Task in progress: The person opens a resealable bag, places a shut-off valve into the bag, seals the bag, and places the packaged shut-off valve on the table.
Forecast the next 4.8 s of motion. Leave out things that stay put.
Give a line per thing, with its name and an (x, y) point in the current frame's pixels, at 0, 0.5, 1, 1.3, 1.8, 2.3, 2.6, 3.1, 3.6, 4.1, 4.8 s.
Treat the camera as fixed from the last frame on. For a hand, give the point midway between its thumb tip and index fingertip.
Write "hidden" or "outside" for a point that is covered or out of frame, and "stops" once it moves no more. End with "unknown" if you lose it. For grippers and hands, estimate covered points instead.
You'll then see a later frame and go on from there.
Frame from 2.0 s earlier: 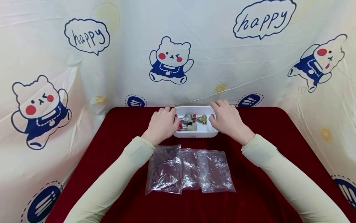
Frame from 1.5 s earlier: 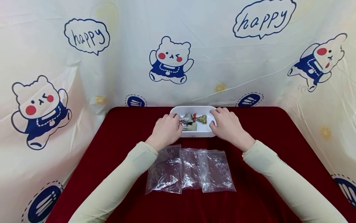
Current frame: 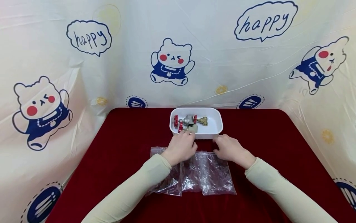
clear resealable plastic bag: (218, 174) (218, 174) (216, 175) (216, 176) (216, 176) (215, 174) (214, 171) (209, 161) (203, 155) (199, 154) (198, 153)
left hand: (188, 142) (191, 145) (190, 148) (191, 149) (189, 146) (187, 144) (186, 141) (185, 141) (189, 139) (197, 139) (194, 140)
right hand: (209, 147) (208, 155) (210, 159) (211, 158) (211, 156) (209, 152) (210, 149) (211, 142) (207, 138) (200, 139) (195, 140)

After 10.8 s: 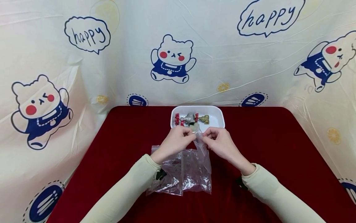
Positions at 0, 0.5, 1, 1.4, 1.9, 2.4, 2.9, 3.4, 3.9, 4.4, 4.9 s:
left hand: (185, 139) (194, 135) (201, 140) (199, 138) (196, 139) (198, 140) (197, 142) (196, 141) stops
right hand: (197, 139) (199, 139) (197, 137) (193, 149) (197, 153) (194, 150) (194, 153) (193, 152) (193, 150) (204, 110) (205, 107)

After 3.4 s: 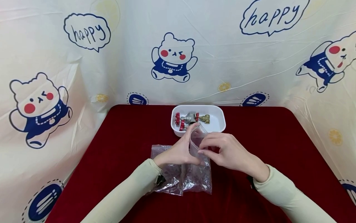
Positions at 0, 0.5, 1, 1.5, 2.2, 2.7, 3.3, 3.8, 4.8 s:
right hand: (194, 153) (194, 150) (205, 110) (206, 107) (206, 119) (203, 120) (203, 124) (202, 121) (201, 116)

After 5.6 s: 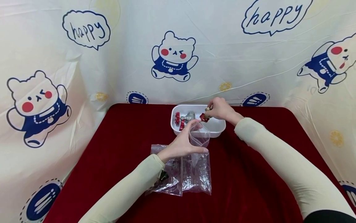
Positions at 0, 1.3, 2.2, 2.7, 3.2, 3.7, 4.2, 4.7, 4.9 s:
brass shut-off valve with red handwheel: (207, 113) (208, 110) (205, 118) (201, 125) (199, 129) (199, 132) (197, 134) hidden hidden
right hand: (203, 113) (205, 108) (200, 115) (195, 123) (194, 128) (195, 129) (195, 133) (193, 136) (193, 138)

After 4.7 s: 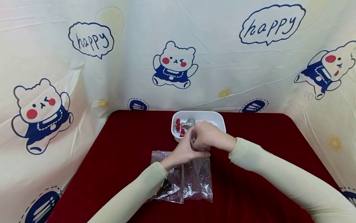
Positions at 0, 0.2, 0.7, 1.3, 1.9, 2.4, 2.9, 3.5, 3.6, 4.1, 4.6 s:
left hand: (200, 140) (200, 140) (199, 142) (199, 144) (199, 145) (198, 141) (188, 131) (191, 134) (190, 134) (189, 135) (187, 138)
right hand: (194, 142) (193, 143) (193, 146) (192, 146) (191, 146) (192, 142) (197, 151) (198, 158) (198, 157) (201, 155) (204, 152)

